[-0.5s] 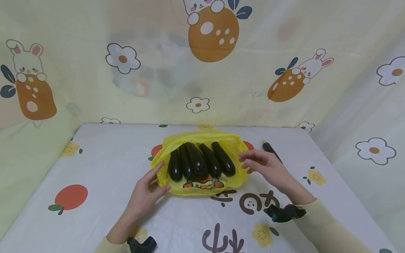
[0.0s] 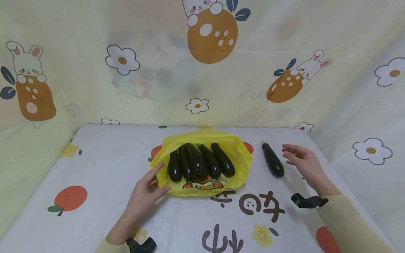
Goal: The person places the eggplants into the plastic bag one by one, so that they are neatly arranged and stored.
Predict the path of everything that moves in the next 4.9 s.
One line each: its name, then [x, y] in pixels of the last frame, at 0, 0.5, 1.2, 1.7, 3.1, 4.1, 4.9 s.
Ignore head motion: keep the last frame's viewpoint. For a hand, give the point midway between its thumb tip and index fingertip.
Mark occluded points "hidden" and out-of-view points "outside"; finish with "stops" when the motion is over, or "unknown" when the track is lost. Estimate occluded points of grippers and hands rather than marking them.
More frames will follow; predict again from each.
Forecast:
dark purple eggplant with green stem: [273, 160] [272, 160] [278, 152] [258, 161] [218, 156] [219, 155] [222, 159]
right hand: [286, 147] [277, 155] [284, 147] [267, 158] [223, 152] [224, 151] [257, 157]

